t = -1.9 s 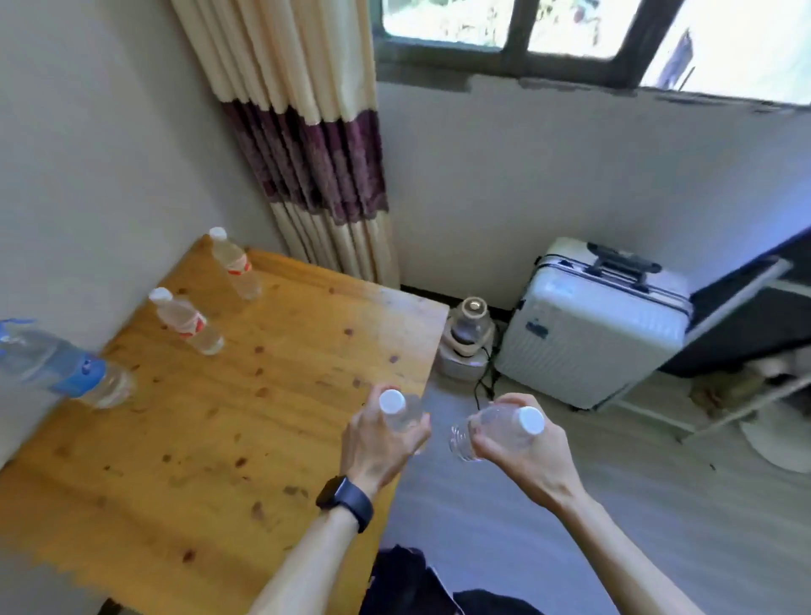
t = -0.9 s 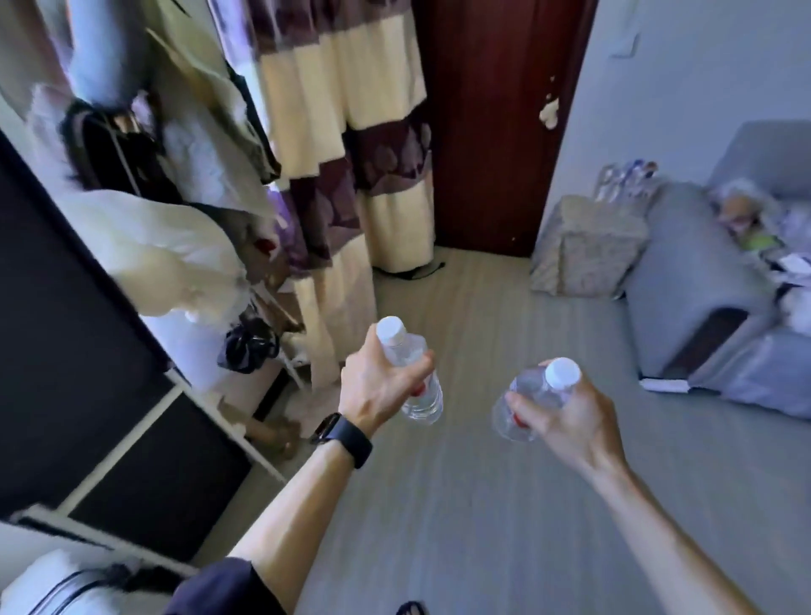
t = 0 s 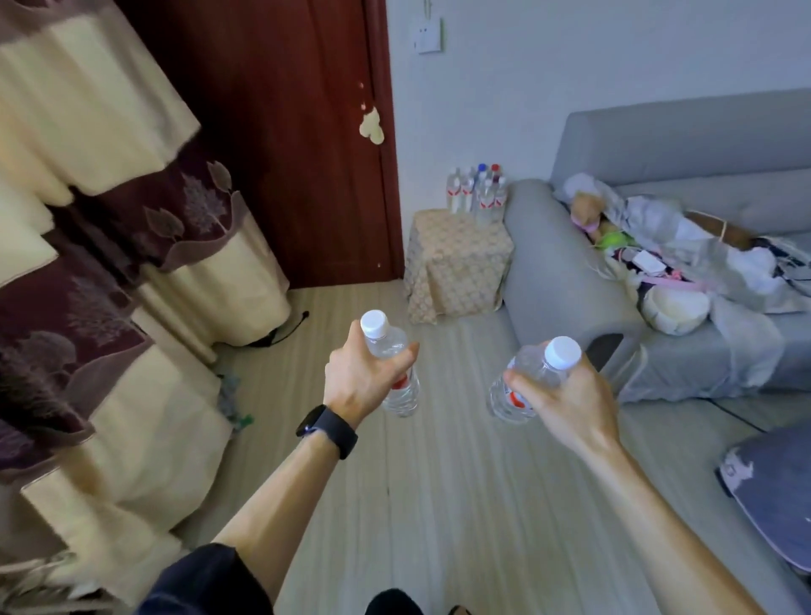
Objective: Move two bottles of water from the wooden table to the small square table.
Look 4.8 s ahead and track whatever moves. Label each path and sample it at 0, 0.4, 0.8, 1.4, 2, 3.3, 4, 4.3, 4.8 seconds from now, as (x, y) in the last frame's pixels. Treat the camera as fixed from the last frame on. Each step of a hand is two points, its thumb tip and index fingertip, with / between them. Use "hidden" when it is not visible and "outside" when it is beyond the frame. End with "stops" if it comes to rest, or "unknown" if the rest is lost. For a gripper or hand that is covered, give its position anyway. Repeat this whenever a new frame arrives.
small clear water bottle with white cap and red label: (390, 364) (414, 255) (444, 189) (465, 160) (454, 171) (455, 190) (455, 185) (456, 182) (460, 133)
small clear water bottle with white cap and red label: (531, 379) (512, 274) (516, 200) (503, 161) (477, 169) (469, 190) (468, 185) (468, 183) hidden
left hand: (413, 341)/(383, 337) (433, 246)/(409, 247) (462, 180)/(442, 186) (471, 154)/(460, 164) (460, 168)/(450, 178) (457, 196)/(450, 192) (457, 192)/(448, 188) (457, 191)/(450, 185) (449, 141)/(440, 135)
right hand: (512, 374)/(533, 360) (495, 264)/(516, 268) (503, 190)/(519, 199) (493, 155)/(505, 158) (469, 161)/(476, 174) (467, 192)/(468, 188) (468, 187)/(469, 182) (470, 186)/(469, 178) (455, 129)/(454, 133)

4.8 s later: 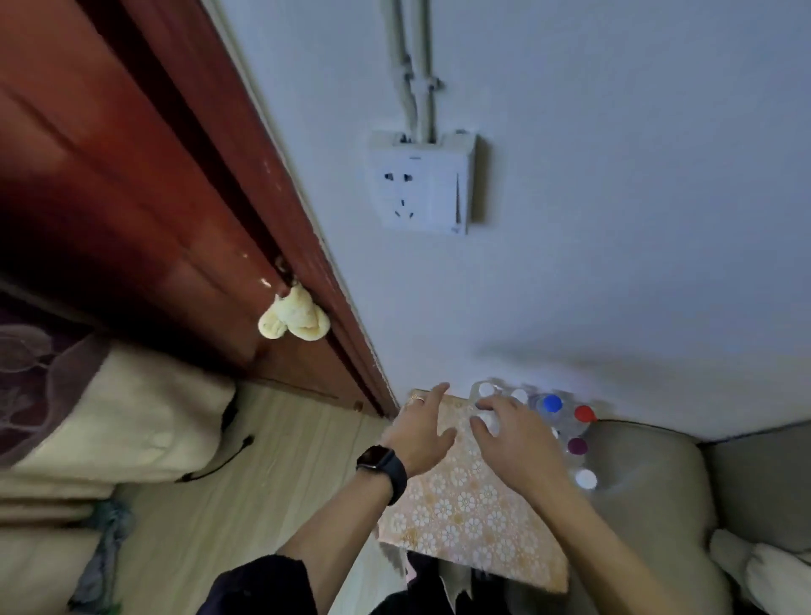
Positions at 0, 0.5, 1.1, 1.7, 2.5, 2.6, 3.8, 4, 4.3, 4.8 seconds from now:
left hand: (455, 424)/(444, 378) (293, 459)/(259, 421) outside unknown
right hand: (473, 414)/(475, 402) (337, 435)/(335, 416) outside unknown

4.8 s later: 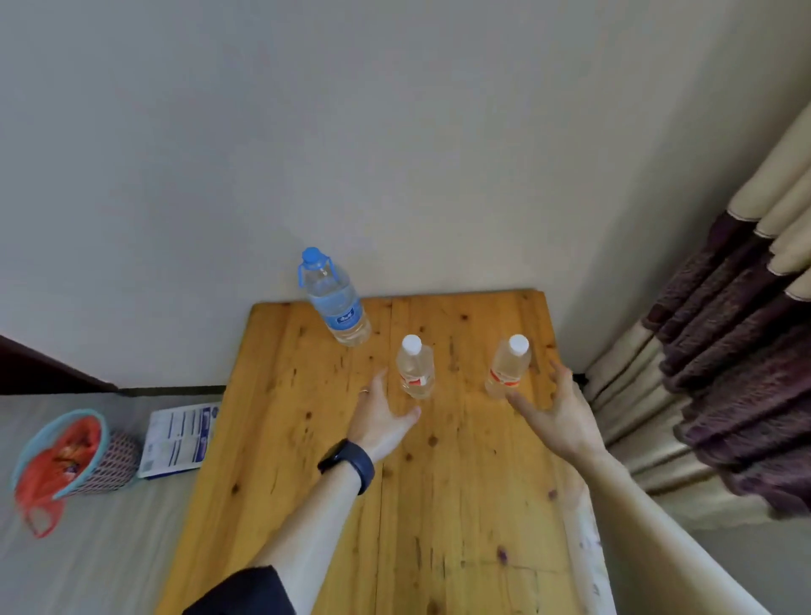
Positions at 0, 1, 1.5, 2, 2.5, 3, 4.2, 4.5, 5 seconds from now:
small clear water bottle with white cap and red label: (416, 368) (383, 496) (386, 541) (392, 548) outside hidden hidden hidden hidden
small clear water bottle with white cap and red label: (508, 366) (470, 515) (459, 558) (487, 595) outside hidden hidden hidden hidden
left hand: (423, 403)/(384, 366) (405, 508)/(371, 476) (404, 569)/(364, 501) (409, 598)/(399, 536) unknown
right hand: (505, 392)/(552, 357) (443, 524)/(462, 486) (417, 579)/(463, 511) outside/(488, 580) unknown

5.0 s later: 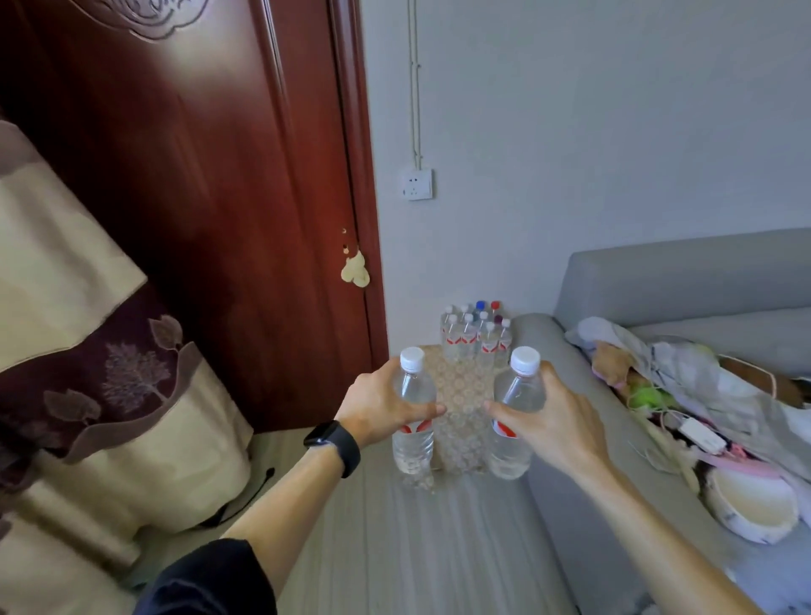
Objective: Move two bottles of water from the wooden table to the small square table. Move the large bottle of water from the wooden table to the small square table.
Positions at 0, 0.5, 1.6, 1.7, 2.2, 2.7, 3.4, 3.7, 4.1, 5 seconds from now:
small clear water bottle with white cap and red label: (413, 413) (439, 339) (448, 314) (449, 322) (448, 349) (447, 343) (457, 332) (457, 332) (458, 316) hidden
small clear water bottle with white cap and red label: (516, 415) (504, 336) (485, 312) (482, 320) (474, 344) (475, 344) (473, 331) (472, 330) (472, 310) hidden
left hand: (447, 405)/(420, 371) (461, 332)/(442, 317) (462, 315)/(448, 311) (463, 323)/(449, 319) (459, 351)/(446, 344) (463, 345)/(444, 335) (465, 334)/(453, 329) (467, 334)/(453, 329) (460, 316)/(451, 312) (403, 257)/(393, 255)
right hand: (484, 406)/(522, 384) (484, 329)/(510, 325) (478, 320)/(484, 310) (474, 328)/(482, 318) (466, 350)/(472, 340) (465, 347)/(474, 339) (472, 330)/(475, 328) (470, 330)/(473, 328) (474, 308)/(477, 307) (428, 240)/(424, 242)

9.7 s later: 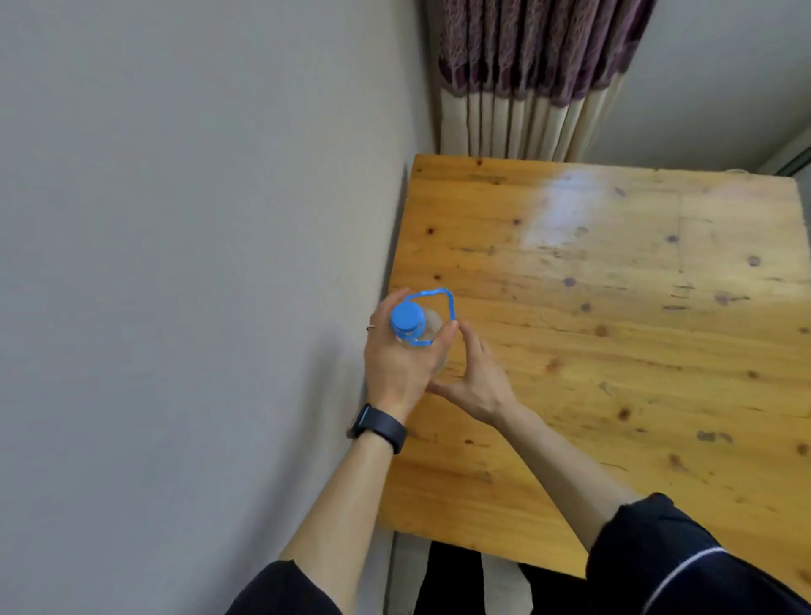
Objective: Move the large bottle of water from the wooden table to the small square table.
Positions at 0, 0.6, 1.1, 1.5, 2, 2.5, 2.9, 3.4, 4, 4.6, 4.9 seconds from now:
large water bottle with blue cap, handle and label: (418, 332) (458, 341) outside hidden hidden hidden hidden hidden hidden hidden hidden
left hand: (455, 325)/(410, 293) (492, 323)/(466, 302) unknown
right hand: (418, 382)/(455, 316) (448, 384)/(475, 336) outside unknown

